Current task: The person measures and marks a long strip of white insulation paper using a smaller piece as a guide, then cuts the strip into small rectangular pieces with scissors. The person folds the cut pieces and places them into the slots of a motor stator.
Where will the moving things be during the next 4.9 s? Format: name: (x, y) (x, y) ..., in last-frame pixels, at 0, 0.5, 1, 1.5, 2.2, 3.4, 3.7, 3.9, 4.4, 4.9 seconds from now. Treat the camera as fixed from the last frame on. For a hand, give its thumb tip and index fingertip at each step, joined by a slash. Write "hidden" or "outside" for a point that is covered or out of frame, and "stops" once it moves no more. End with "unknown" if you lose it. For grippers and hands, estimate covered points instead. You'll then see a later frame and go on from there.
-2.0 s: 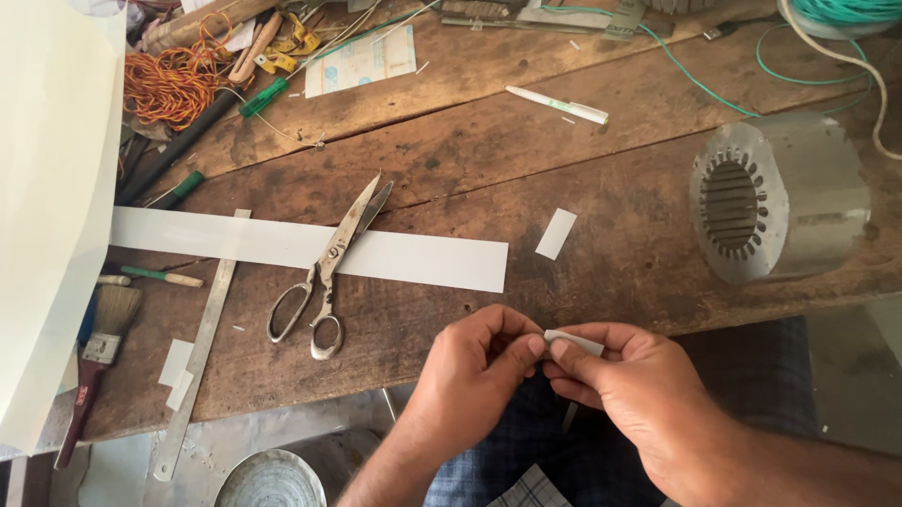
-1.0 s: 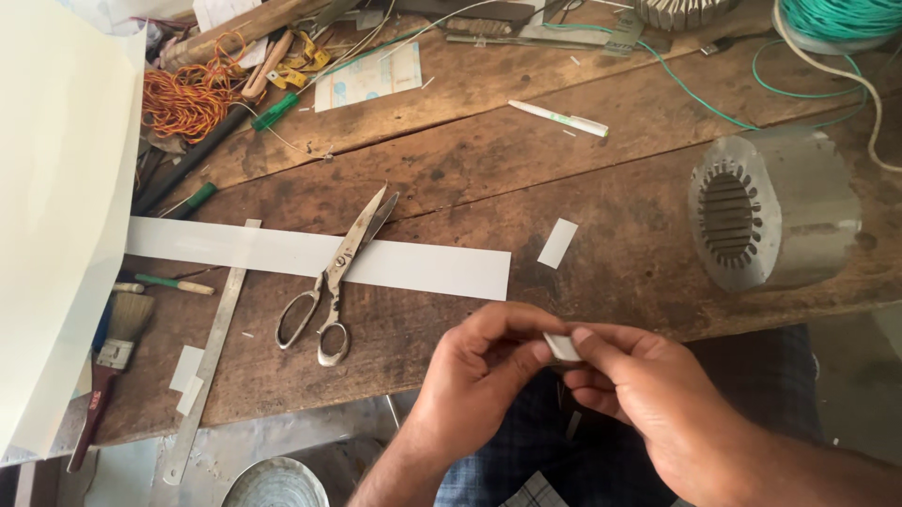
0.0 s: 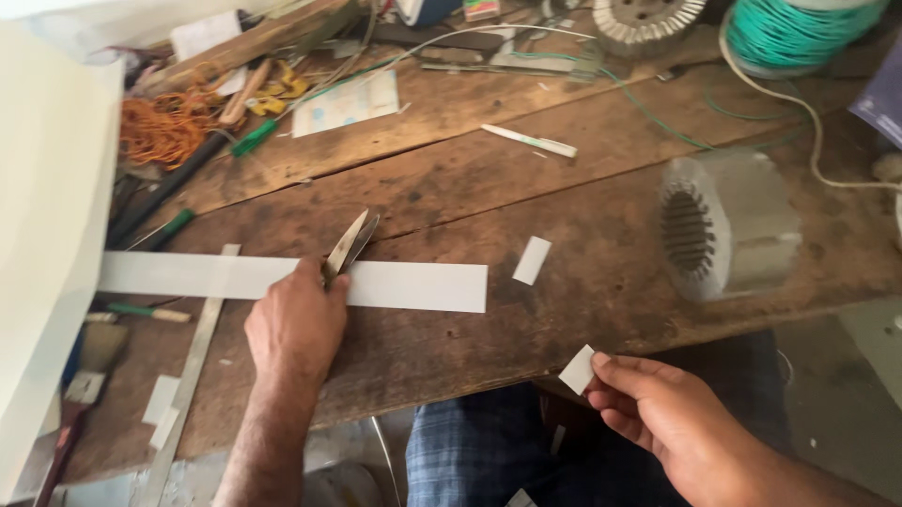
small folded white insulation paper piece: (579, 369) (566, 351) (573, 334) (568, 330) (592, 311) (585, 322) (574, 327) (585, 323) (605, 312) (600, 308)
large metal scissors: (337, 262) (344, 358) (370, 346) (455, 360) (565, 299) (572, 279) (560, 268) (562, 272) (562, 298) (558, 293)
left hand: (348, 277)/(323, 268) (327, 364)/(347, 337) (395, 352)/(416, 335) (495, 363)/(500, 340) (581, 322)/(539, 302) (582, 311)/(543, 295) (570, 298)/(533, 275) (584, 316)/(537, 270) (563, 320)/(534, 302) (562, 319)/(529, 301)
right hand: (608, 359)/(595, 374) (592, 345)/(572, 378) (593, 331)/(567, 360) (589, 330)/(564, 354) (594, 332)/(575, 358) (596, 335)/(582, 360) (598, 340)/(579, 364) (599, 341)/(585, 358) (583, 334)/(574, 356) (576, 339)/(570, 358)

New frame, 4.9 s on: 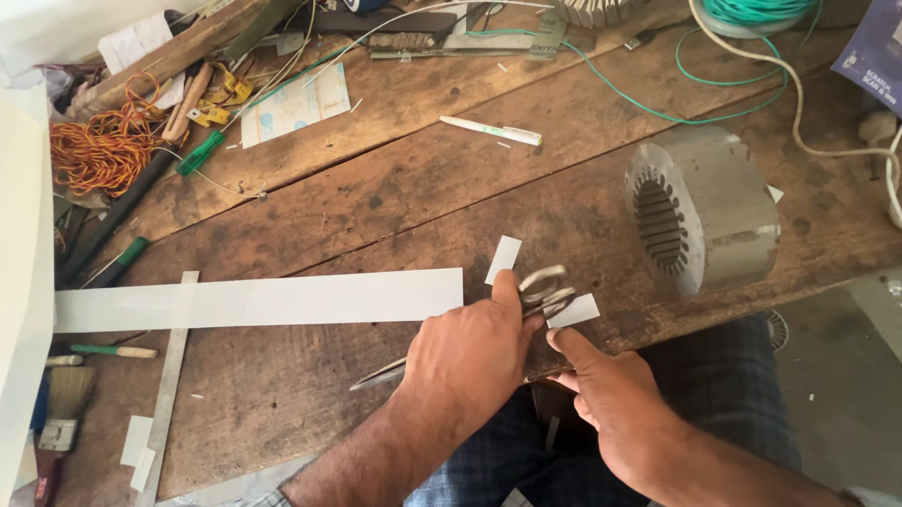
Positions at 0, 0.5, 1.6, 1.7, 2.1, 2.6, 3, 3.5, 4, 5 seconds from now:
small folded white insulation paper piece: (574, 313) (571, 311) (568, 308) (566, 307) (559, 339) (569, 313) (567, 308) (566, 308) (562, 309) (534, 330)
large metal scissors: (524, 306) (524, 301) (507, 293) (509, 294) (537, 304) (546, 269) (526, 299) (527, 289) (515, 288) (477, 313)
left hand: (536, 325)/(502, 307) (535, 321)/(502, 306) (523, 313)/(490, 297) (525, 312)/(491, 302) (541, 319)/(515, 313) (555, 292)/(522, 284) (531, 316)/(502, 307) (528, 309)/(500, 292) (525, 309)/(494, 289) (515, 325)/(463, 317)
right hand: (557, 338)/(553, 358) (556, 332)/(554, 351) (561, 336)/(556, 348) (563, 336)/(559, 347) (587, 320)/(580, 341) (551, 319)/(558, 325) (563, 326)/(562, 337) (567, 325)/(562, 335) (565, 327)/(556, 346) (567, 333)/(565, 350)

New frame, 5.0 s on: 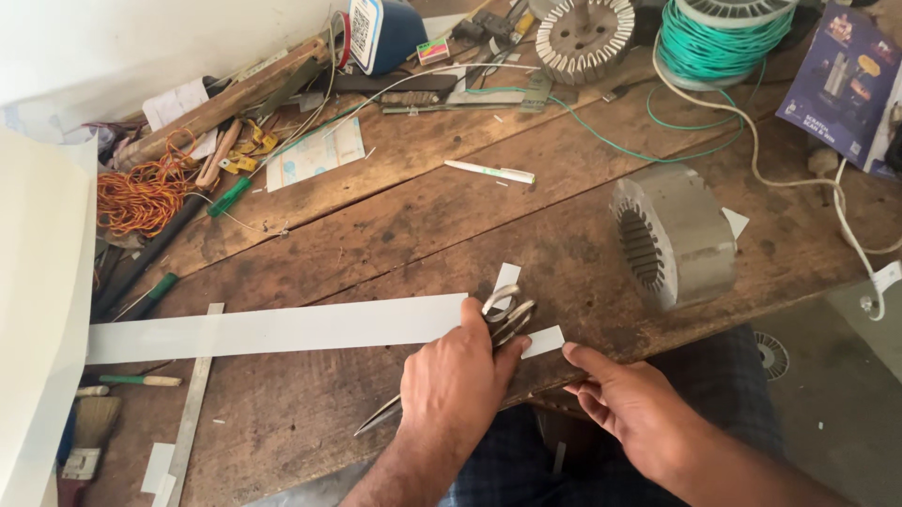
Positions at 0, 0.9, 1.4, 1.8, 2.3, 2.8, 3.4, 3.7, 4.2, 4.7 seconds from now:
small folded white insulation paper piece: (541, 342) (546, 341) (550, 338) (538, 341) (547, 356) (538, 386) (549, 391) (548, 383) (554, 342) (550, 318)
large metal scissors: (490, 324) (528, 307) (534, 314) (454, 275) (361, 304) stops
left hand: (524, 338)/(476, 334) (540, 331)/(506, 320) (544, 334)/(511, 328) (435, 307)/(437, 284) (547, 360)/(539, 339) (555, 382)/(560, 368) (553, 401)/(560, 368) (558, 390)/(563, 365) (564, 359)/(560, 324) (581, 342)/(571, 308)
right hand: (572, 350)/(571, 368) (566, 355)/(567, 372) (567, 355)/(566, 372) (568, 347)/(567, 360) (588, 355)/(577, 381) (587, 373)/(582, 379) (584, 374)/(585, 376) (586, 376)/(583, 367) (600, 335)/(596, 327) (735, 154)/(733, 174)

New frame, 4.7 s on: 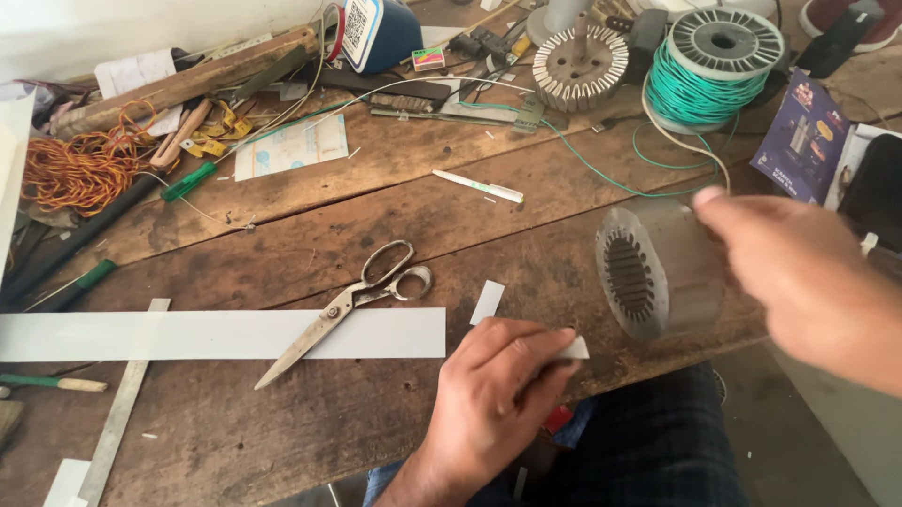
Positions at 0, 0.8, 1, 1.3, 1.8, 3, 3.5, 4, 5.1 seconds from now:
small folded white insulation paper piece: (572, 348) (617, 282) (630, 280) hidden hidden (612, 301) (602, 299) (606, 297) hidden
slotted steel motor stator: (660, 270) (665, 272) (678, 270) (675, 279) (672, 277) (662, 283) (662, 283) (653, 281) (651, 280)
left hand: (572, 370)/(567, 335) (612, 291)/(607, 281) (622, 287)/(618, 278) (623, 296)/(622, 286) (621, 296)/(617, 288) (604, 312)/(612, 287) (604, 317)/(595, 290) (599, 312)/(595, 293) (604, 300)/(604, 289)
right hand: (716, 198)/(711, 216) (718, 189)/(699, 221) (738, 196)/(714, 217) (739, 206)/(712, 227) (735, 206)/(708, 226) (712, 215)/(693, 243) (712, 210)/(707, 246) (703, 208)/(698, 245) (698, 207)/(691, 237)

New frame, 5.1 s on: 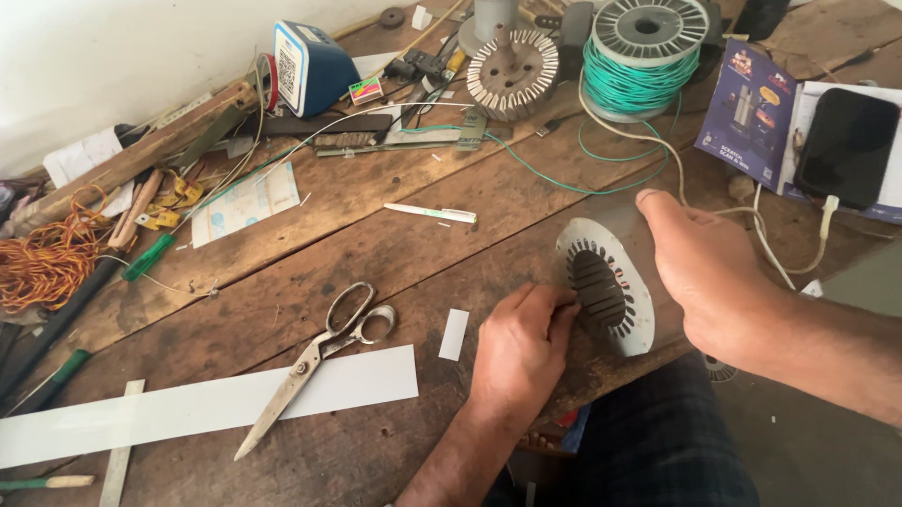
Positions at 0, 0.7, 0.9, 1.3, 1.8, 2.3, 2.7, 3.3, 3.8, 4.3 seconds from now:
slotted steel motor stator: (615, 279) (600, 281) (596, 280) (595, 292) (576, 295) (582, 296) (591, 295) (624, 305) (622, 282) (599, 245)
left hand: (568, 309)/(567, 299) (565, 330)/(561, 301) (609, 391)/(574, 318) (582, 364)/(574, 314) (573, 365)/(560, 319) (579, 366)/(572, 321) (580, 365)/(571, 325) (603, 374)/(574, 328) (587, 372)/(562, 326) (487, 463)/(468, 506)
right hand: (646, 200)/(643, 232) (622, 200)/(621, 241) (620, 201)/(610, 241) (660, 275)/(655, 297) (613, 312)/(599, 320) (615, 309)/(613, 329) (621, 312)/(622, 328) (657, 313)/(647, 308) (673, 321)/(658, 307) (629, 292)/(620, 274)

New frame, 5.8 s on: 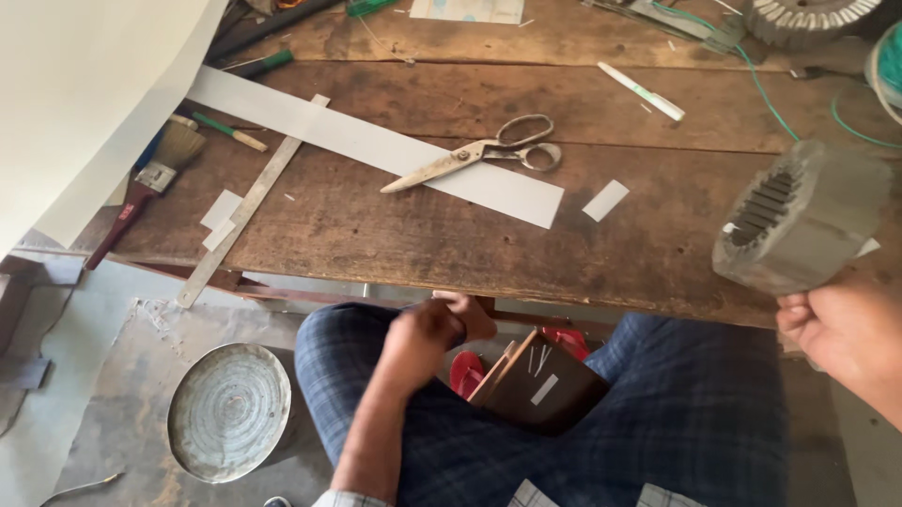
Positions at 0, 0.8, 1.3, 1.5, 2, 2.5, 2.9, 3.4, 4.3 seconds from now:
slotted steel motor stator: (799, 218) (746, 230) (715, 211) (717, 206) (737, 209) (769, 216) (775, 215) (785, 217) (786, 254)
left hand: (471, 323)/(464, 306) (448, 334)/(447, 303) (460, 387)/(452, 360) (467, 406)/(456, 380) (531, 389)/(516, 359) (628, 355)/(586, 336) (630, 354)/(598, 349) (659, 401)/(624, 389) (703, 328)/(703, 316)
right hand: (794, 271)/(792, 253) (762, 284)/(761, 269) (820, 209)/(809, 208) (830, 165)/(800, 168) (822, 156)/(805, 167) (865, 162)/(831, 189) (866, 162)/(841, 170) (872, 172)/(853, 187) (824, 318)/(815, 310)

